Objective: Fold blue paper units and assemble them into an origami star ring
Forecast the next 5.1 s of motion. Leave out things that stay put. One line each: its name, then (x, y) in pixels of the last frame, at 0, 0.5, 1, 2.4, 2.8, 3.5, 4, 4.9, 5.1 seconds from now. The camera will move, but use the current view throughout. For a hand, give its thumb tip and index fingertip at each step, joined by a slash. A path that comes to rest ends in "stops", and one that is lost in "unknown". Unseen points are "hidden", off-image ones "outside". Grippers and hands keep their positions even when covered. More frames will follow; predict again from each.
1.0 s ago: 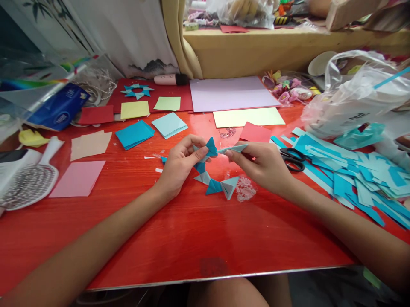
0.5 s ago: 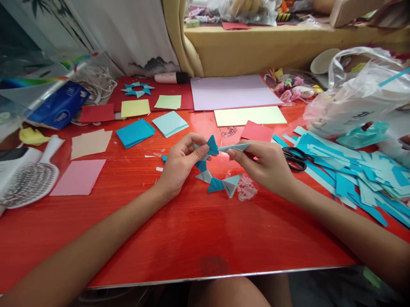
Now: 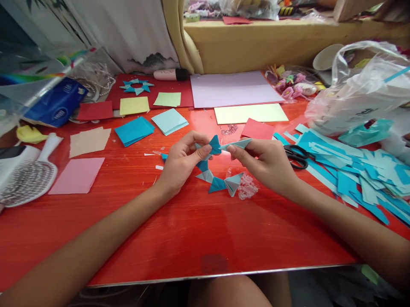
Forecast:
blue origami star ring: (212, 172) (210, 175) (208, 178) (213, 175) (213, 176) (212, 175) (217, 176) (214, 180) (213, 180)
light blue folded paper unit: (236, 145) (234, 146) (236, 148) (232, 149) (230, 150) (223, 154) (226, 154) (224, 157) (228, 159)
dark blue folded paper unit: (165, 157) (165, 157) (165, 157) (165, 157) (165, 157) (165, 157) (165, 157) (229, 104) (245, 123)
left hand: (214, 147)/(211, 146) (214, 145)/(212, 147) (214, 148)/(213, 150) (217, 149)/(216, 150) (217, 150)/(218, 153) (216, 149)/(218, 149) (212, 155)/(216, 146) stops
right hand: (228, 149)/(234, 162) (227, 147)/(234, 165) (228, 155)/(233, 162) (223, 152)/(228, 168) (221, 154)/(225, 168) (224, 149)/(225, 158) (219, 125)/(219, 119) (228, 92)/(233, 98) (245, 127)/(247, 124)

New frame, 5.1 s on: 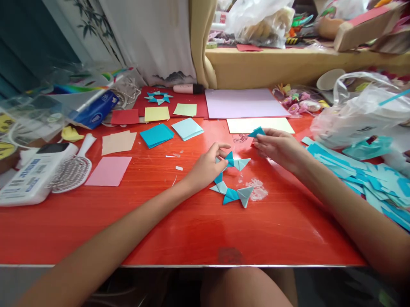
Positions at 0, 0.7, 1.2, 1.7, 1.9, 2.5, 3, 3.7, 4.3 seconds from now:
blue origami star ring: (227, 182) (227, 177) (228, 169) (228, 171) (229, 169) (227, 168) (226, 169) (230, 167) (232, 169)
light blue folded paper unit: (242, 164) (240, 160) (234, 150) (234, 153) (235, 150) (233, 150) (232, 149) (231, 144) (232, 145)
dark blue folded paper unit: (257, 133) (251, 146) (248, 150) (246, 142) (247, 146) (248, 146) (246, 149) (252, 146) (251, 149)
left hand: (227, 162)/(230, 149) (229, 160)/(228, 148) (226, 155)/(220, 152) (229, 158)/(225, 146) (232, 153)/(226, 156) (229, 153)/(220, 156) (231, 155)/(226, 148) (230, 148)/(227, 151) (230, 146)/(229, 152)
right hand: (257, 137)/(259, 134) (251, 143)/(254, 141) (248, 145)/(244, 143) (249, 141)/(241, 140) (245, 147)/(238, 144) (243, 148)/(243, 145) (242, 150)/(238, 147) (250, 146)/(248, 145) (249, 148)/(246, 149)

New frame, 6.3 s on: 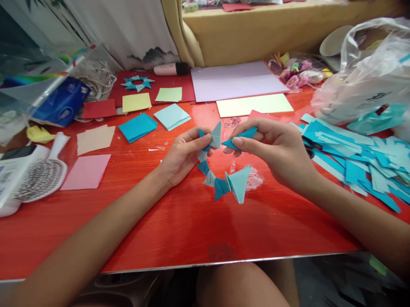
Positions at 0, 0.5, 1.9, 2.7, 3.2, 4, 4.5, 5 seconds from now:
blue origami star ring: (216, 167) (220, 162) (219, 165) (222, 166) (222, 166) (227, 167) (223, 154) (225, 153)
light blue folded paper unit: (216, 135) (219, 134) (221, 138) (222, 138) (220, 138) (221, 138) (218, 139) (218, 148)
dark blue folded paper unit: (240, 138) (243, 135) (240, 137) (243, 135) (242, 134) (242, 134) (243, 136) (241, 147)
left hand: (214, 136)/(212, 138) (216, 136)/(214, 135) (218, 136)/(217, 139) (222, 138)/(221, 147) (220, 137)/(219, 150) (223, 141)/(223, 151) (218, 145)/(220, 141) (221, 152)/(223, 146)
right hand: (234, 140)/(232, 141) (236, 137)/(235, 138) (233, 144)/(229, 140) (231, 143)/(232, 138) (231, 141)/(232, 138) (230, 142)/(232, 137) (239, 140)/(232, 141) (241, 146)/(228, 149)

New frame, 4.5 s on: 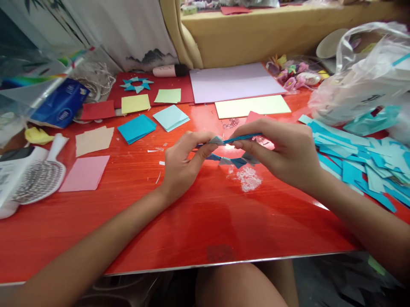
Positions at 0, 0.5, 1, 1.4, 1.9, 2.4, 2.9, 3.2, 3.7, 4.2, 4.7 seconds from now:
blue origami star ring: (221, 155) (224, 155) (223, 166) (224, 169) (224, 169) (226, 165) (224, 167) (220, 168) (222, 165) (230, 141) (228, 142)
light blue folded paper unit: (217, 141) (217, 150) (215, 142) (217, 146) (217, 146) (222, 143) (220, 144) (215, 146) (213, 143) (209, 138) (206, 145)
dark blue folded paper unit: (241, 138) (239, 149) (231, 147) (230, 149) (231, 149) (234, 151) (230, 153) (226, 152) (226, 144) (216, 126) (214, 132)
left hand: (217, 146)/(218, 143) (220, 154)/(221, 148) (219, 142)/(216, 145) (222, 145)/(224, 150) (220, 142)/(217, 146) (217, 144)/(212, 150) (216, 143)/(213, 147) (216, 143)/(214, 145) (213, 138)/(212, 142) (215, 141)/(211, 138) (220, 145)/(219, 139)
right hand: (237, 142)/(230, 143) (239, 147)/(226, 151) (228, 144)/(225, 151) (226, 146)/(223, 155) (224, 146)/(222, 153) (226, 143)/(225, 150) (224, 146)/(222, 152) (222, 148)/(222, 151) (233, 132)/(223, 139) (245, 127)/(237, 127) (242, 133)/(233, 127)

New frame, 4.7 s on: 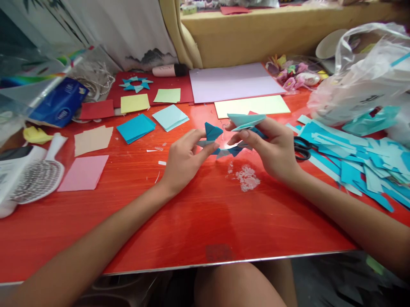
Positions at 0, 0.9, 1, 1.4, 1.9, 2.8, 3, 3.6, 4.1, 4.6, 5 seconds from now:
dark blue folded paper unit: (213, 131) (211, 139) (210, 140) (209, 142) (208, 140) (212, 141) stops
right hand: (241, 132)/(232, 126) (237, 142)/(225, 143) (237, 143)/(224, 145) (238, 142)/(223, 143) (238, 144)/(221, 146) (238, 143)/(224, 141) (238, 143)/(224, 144) (239, 142)/(224, 142) (240, 146)/(222, 146) (242, 148)/(219, 149) (242, 150)/(220, 151)

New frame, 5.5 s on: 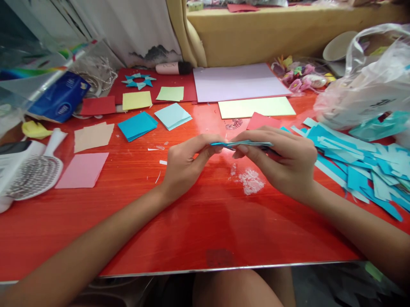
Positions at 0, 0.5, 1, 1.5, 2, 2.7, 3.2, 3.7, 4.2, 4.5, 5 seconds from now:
right hand: (244, 148)/(229, 145) (243, 150)/(230, 145) (243, 150)/(231, 146) (243, 150)/(231, 146) (242, 148)/(231, 147) (248, 151)/(231, 150) stops

